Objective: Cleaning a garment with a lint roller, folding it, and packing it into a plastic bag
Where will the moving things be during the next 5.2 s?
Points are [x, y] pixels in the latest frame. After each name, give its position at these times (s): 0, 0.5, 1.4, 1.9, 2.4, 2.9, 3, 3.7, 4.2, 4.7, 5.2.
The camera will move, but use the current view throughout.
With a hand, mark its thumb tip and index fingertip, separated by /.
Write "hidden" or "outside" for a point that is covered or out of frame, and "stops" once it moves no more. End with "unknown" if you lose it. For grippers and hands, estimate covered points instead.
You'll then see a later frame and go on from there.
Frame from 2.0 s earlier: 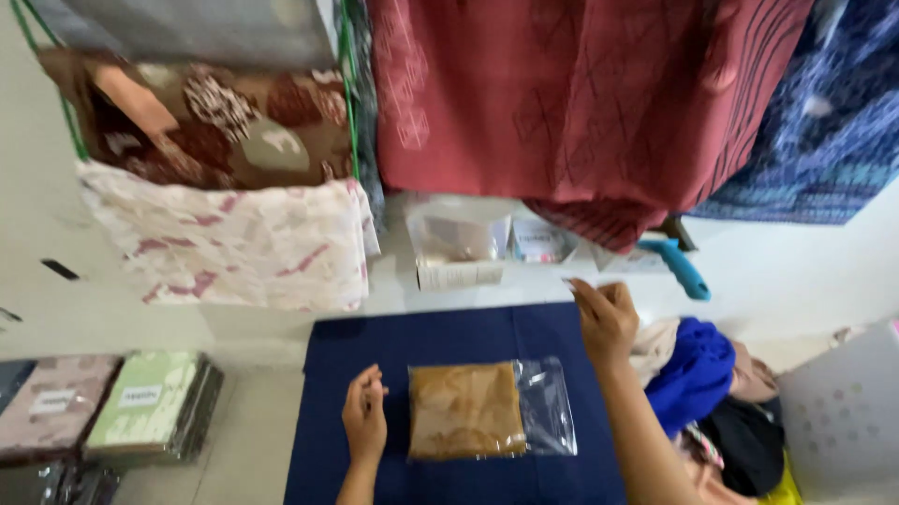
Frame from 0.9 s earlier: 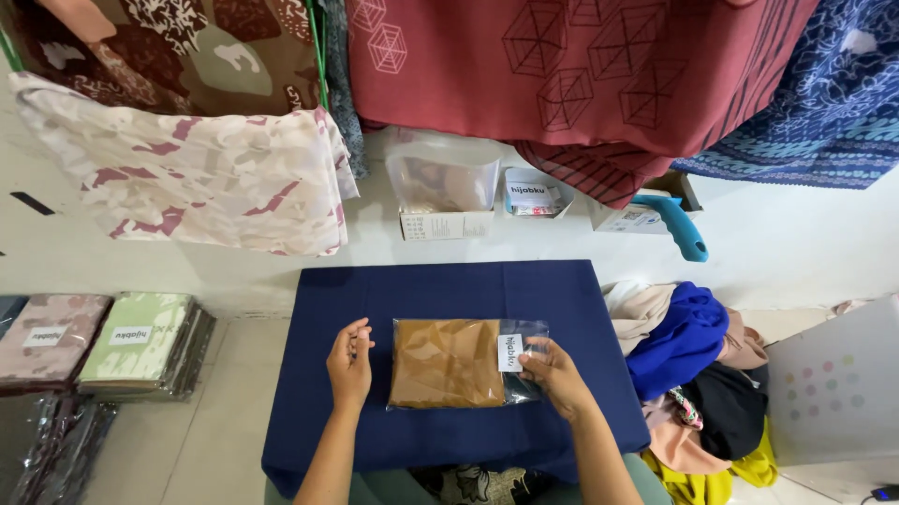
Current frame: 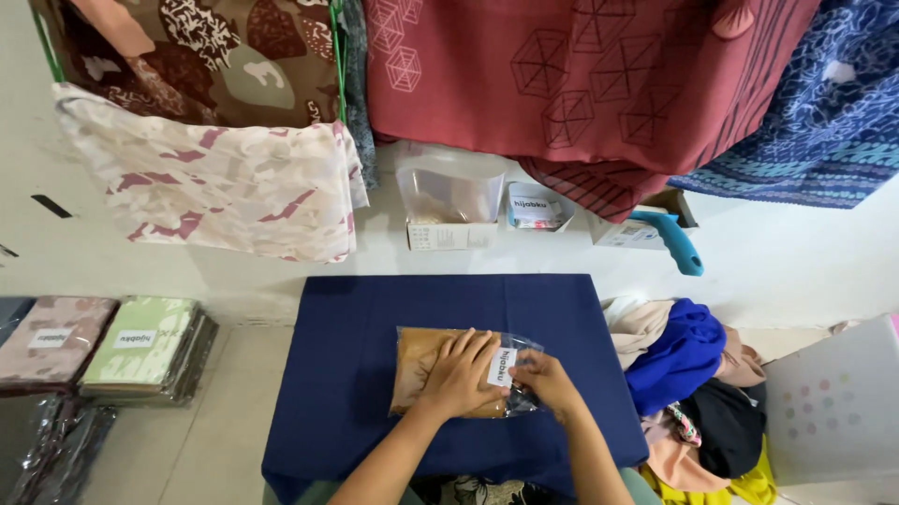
white hijabku label card: [501, 366] [503, 363] [484, 366] [475, 372] [473, 374] [469, 377] [470, 372] [460, 382] stops
left hand: [510, 392]/[497, 341] [508, 388]/[496, 335] [487, 397]/[478, 341] [487, 395]/[480, 344] [486, 396]/[479, 345] [487, 397]/[479, 345] [488, 396]/[478, 341] [485, 394]/[480, 341] [470, 373]/[463, 335] [476, 398]/[467, 344] [477, 400]/[468, 345]
right hand: [509, 371]/[511, 361] [507, 365]/[506, 361] [492, 366]/[494, 354] [490, 370]/[488, 368] [478, 369]/[487, 358] [480, 369]/[478, 358] [481, 366]/[480, 356] [470, 365]/[476, 367] [481, 373]/[478, 363] [467, 374]/[466, 360] [500, 371]/[504, 361]

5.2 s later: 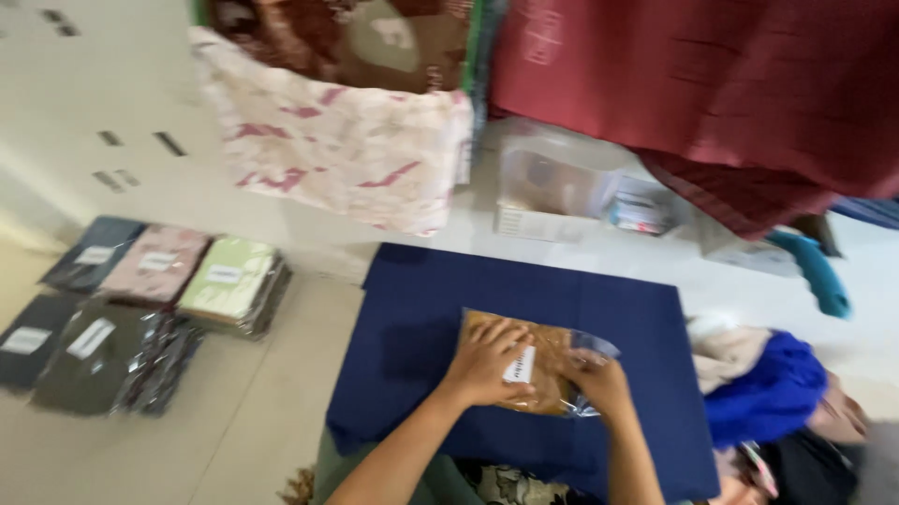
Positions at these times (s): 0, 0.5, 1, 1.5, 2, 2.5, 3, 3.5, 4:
clear plastic bag with folded brown garment: [531, 365] [540, 367] [535, 367] [538, 360] [553, 292] [525, 359] [520, 342] stops
left hand: [532, 392]/[531, 335] [531, 390]/[530, 333] [557, 340]/[558, 318] [580, 332]/[573, 326] [526, 297]/[517, 289] [486, 403]/[487, 404] [482, 382]/[479, 390] [481, 365]/[471, 372] [535, 332]/[524, 294]
right hand: [558, 366]/[563, 357] [620, 392]/[623, 376] [629, 424]/[628, 413] [582, 416]/[599, 394] [596, 306]/[596, 308] [576, 414]/[566, 409] [571, 390]/[565, 387] [566, 370]/[567, 386] [566, 369]/[572, 367]

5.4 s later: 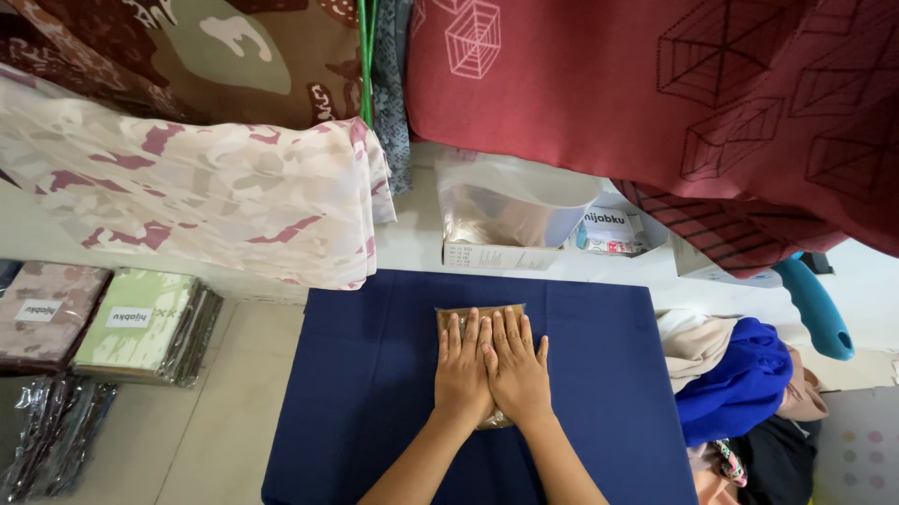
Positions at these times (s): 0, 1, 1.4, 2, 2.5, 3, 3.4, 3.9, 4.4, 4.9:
clear plastic bag with folded brown garment: [483, 365] [483, 365] [483, 365] [483, 365] [483, 365] [483, 365] [486, 364] [488, 354] [499, 405] [493, 396]
left hand: [492, 353]/[487, 318] [497, 356]/[488, 318] [497, 355]/[488, 317] [495, 353]/[488, 318] [495, 352]/[485, 320] [487, 350]/[481, 317] [483, 445]/[480, 409] [483, 398]/[478, 390] [465, 357]/[439, 323] [498, 371]/[489, 335]
right hand: [487, 348]/[495, 315] [488, 347]/[495, 316] [488, 347]/[495, 315] [488, 347]/[495, 314] [497, 346]/[502, 312] [494, 346]/[494, 315] [501, 338]/[506, 307] [525, 391]/[527, 375] [526, 354]/[541, 352] [502, 375]/[511, 338]

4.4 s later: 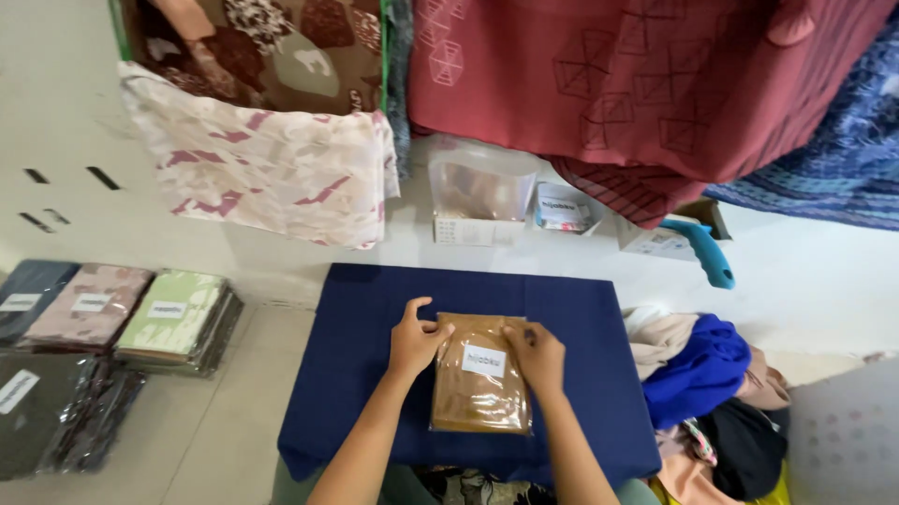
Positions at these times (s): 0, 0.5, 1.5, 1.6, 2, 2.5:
white hijabku label card: [483, 361] hidden hidden hidden hidden [465, 364]
left hand: [451, 327]/[430, 301] [480, 341]/[473, 311] [480, 344]/[471, 315] [479, 345]/[470, 316] [478, 347]/[467, 309] [462, 347]/[458, 326]
right hand: [504, 329]/[518, 329] [483, 341]/[490, 312] [481, 342]/[487, 316] [481, 344]/[487, 316] [484, 342]/[496, 313] [553, 338]/[540, 322]

